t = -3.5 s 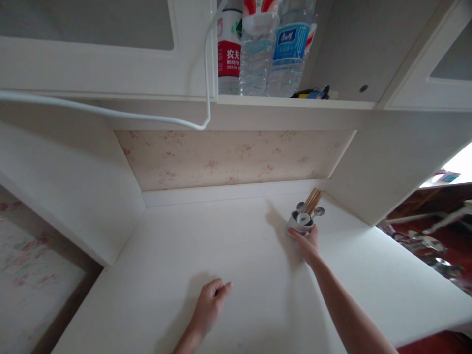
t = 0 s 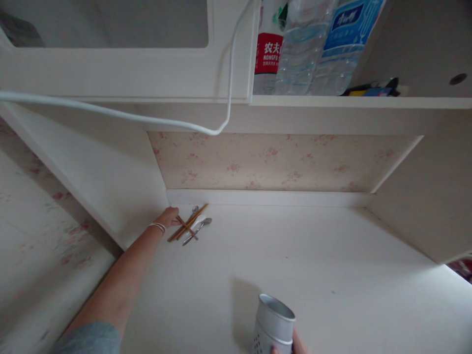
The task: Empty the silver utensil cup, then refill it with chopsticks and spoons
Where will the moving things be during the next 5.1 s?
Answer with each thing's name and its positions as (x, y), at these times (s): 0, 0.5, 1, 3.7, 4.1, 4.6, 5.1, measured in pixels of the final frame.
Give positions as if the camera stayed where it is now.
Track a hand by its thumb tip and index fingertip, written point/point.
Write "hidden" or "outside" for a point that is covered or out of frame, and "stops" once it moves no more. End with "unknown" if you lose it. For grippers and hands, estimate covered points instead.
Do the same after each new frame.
silver utensil cup: hidden hidden (271, 338) (229, 208) stops

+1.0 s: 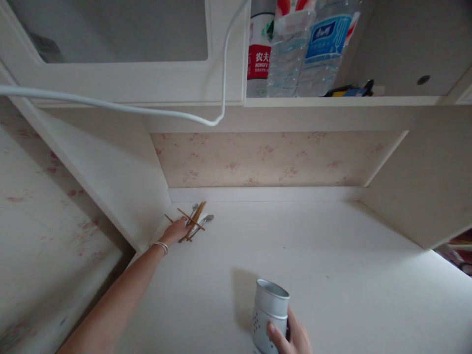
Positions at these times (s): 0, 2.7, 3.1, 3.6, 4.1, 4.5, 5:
silver utensil cup: (270, 316) (229, 204) stops
left hand: (192, 226)/(187, 222) (192, 277)/(182, 290) (233, 265)/(223, 273) (251, 262)/(243, 268) (254, 263)/(245, 268) (250, 267)/(241, 273) (251, 266)/(246, 279)
right hand: (270, 321)/(268, 311) (226, 216)/(239, 202) (251, 265)/(254, 280) (246, 274)/(253, 291) (249, 272)/(252, 289) (244, 278)/(249, 293) (257, 261)/(258, 276)

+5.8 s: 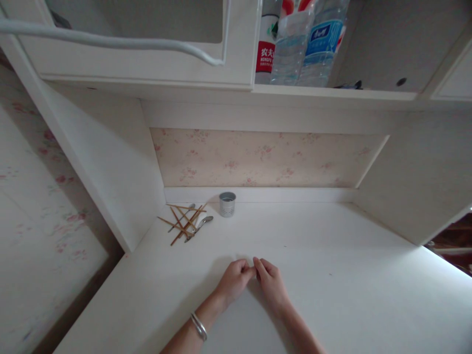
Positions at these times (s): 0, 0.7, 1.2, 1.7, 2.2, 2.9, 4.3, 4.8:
silver utensil cup: (227, 204) (227, 204) (227, 204) (227, 204) (227, 204) (227, 204) (255, 241) (258, 251)
wooden chopstick: (170, 222) (170, 222) (169, 221) (172, 237) (176, 261) (168, 274) stops
wooden chopstick: (186, 207) (186, 207) (187, 206) (195, 223) (206, 246) (213, 254) stops
light wooden chopstick: (187, 217) hidden hidden hidden (187, 248) (191, 251) (195, 274) (195, 274)
wooden chopstick: (188, 224) hidden hidden hidden (214, 249) (219, 252) (210, 263) (210, 263)
long thin metal spoon: (187, 211) hidden hidden hidden (201, 246) (197, 256) stops
white ceramic spoon: (199, 220) hidden hidden hidden (213, 262) (217, 276) hidden hidden
metal spoons: (201, 226) (201, 226) (201, 226) (209, 245) (221, 275) (224, 284) stops
left hand: (255, 269)/(248, 276) (220, 227)/(213, 217) (207, 214)/(197, 204) unknown
right hand: (254, 258)/(258, 276) (251, 259)/(252, 277) (252, 256)/(255, 274) (254, 255)/(256, 273) (254, 258)/(253, 274) (249, 259)/(249, 274) (261, 245)/(260, 243) (270, 262)/(268, 251)

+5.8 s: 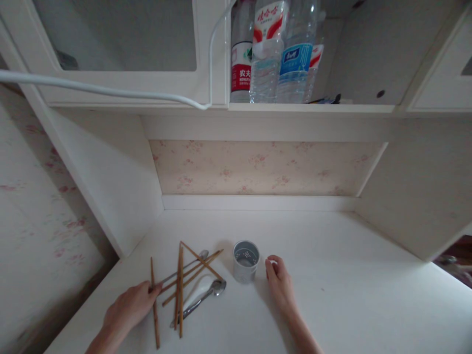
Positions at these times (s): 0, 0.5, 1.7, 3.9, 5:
silver utensil cup: (246, 262) (246, 262) (245, 260) (249, 269) (255, 273)
wooden chopstick: (155, 302) (189, 262) (243, 235) (256, 227) (256, 242)
wooden chopstick: (202, 262) (202, 262) (202, 262) (257, 229) (259, 243)
left hand: (159, 284)/(151, 302) (191, 249)/(187, 267) (255, 265)/(235, 236) (254, 278)/(248, 251) (267, 286)/(258, 255)
right hand: (267, 260)/(265, 261) (267, 260)/(264, 263) (265, 260)/(261, 264) (240, 242)/(249, 231) (263, 247)/(254, 249)

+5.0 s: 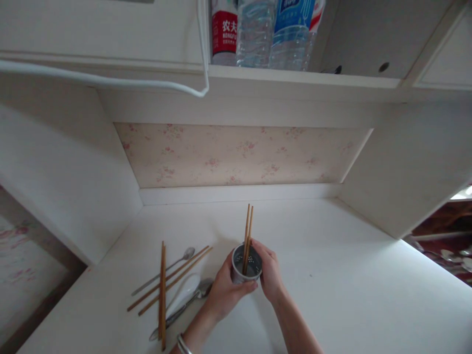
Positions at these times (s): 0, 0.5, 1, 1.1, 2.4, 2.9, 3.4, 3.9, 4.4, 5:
light wooden chopstick: (164, 297) (164, 297) (162, 297) (161, 298) (222, 216) (239, 240) stops
right hand: (253, 241)/(244, 244) (254, 245)/(246, 244) (251, 247)/(243, 248) (251, 247)/(242, 248) (250, 246)/(242, 250) (250, 246)/(242, 248) (250, 247)/(243, 251) (260, 245)/(257, 241) (149, 306)/(146, 307) (162, 292)/(162, 289)

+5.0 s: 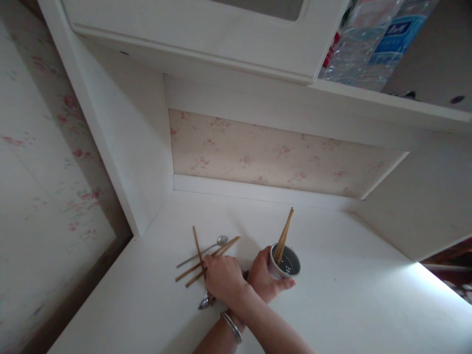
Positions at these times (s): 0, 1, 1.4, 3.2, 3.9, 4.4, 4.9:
silver utensil cup: (283, 265) (277, 263) (283, 267) hidden (289, 268) (291, 269) (296, 270)
light wooden chopstick: (282, 236) (270, 228) (282, 235) hidden hidden hidden hidden
dark wooden chopstick: (202, 264) (307, 223) (310, 236) (291, 240) (293, 239) (295, 241) (296, 242)
left hand: (296, 287)/(279, 250) (290, 270)/(275, 247) (297, 281)/(283, 250) unknown
right hand: (211, 269)/(208, 267) (319, 214)/(308, 220) (319, 213)/(311, 226) (286, 238)/(277, 243) (287, 236)/(282, 239) (304, 248)/(288, 239) (315, 294)/(285, 255)

